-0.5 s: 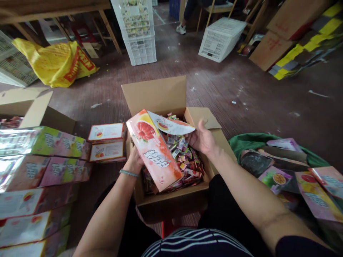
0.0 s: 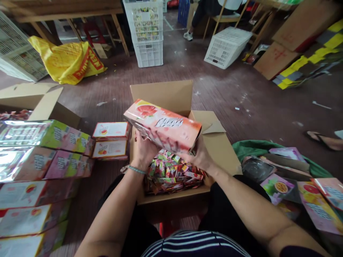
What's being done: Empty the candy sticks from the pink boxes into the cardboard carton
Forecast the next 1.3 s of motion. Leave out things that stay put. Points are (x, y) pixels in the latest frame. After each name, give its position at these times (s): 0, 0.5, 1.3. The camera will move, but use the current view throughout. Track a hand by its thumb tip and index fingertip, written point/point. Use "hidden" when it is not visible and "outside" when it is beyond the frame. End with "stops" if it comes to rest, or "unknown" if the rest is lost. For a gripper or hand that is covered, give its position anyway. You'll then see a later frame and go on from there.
pink grapefruit candy box: (163, 127) (178, 127) (179, 124)
left hand: (140, 127)/(155, 128) (136, 123)/(153, 118) (124, 125)/(149, 117)
right hand: (179, 154)/(188, 134) (207, 133)/(204, 123) (204, 131)/(199, 122)

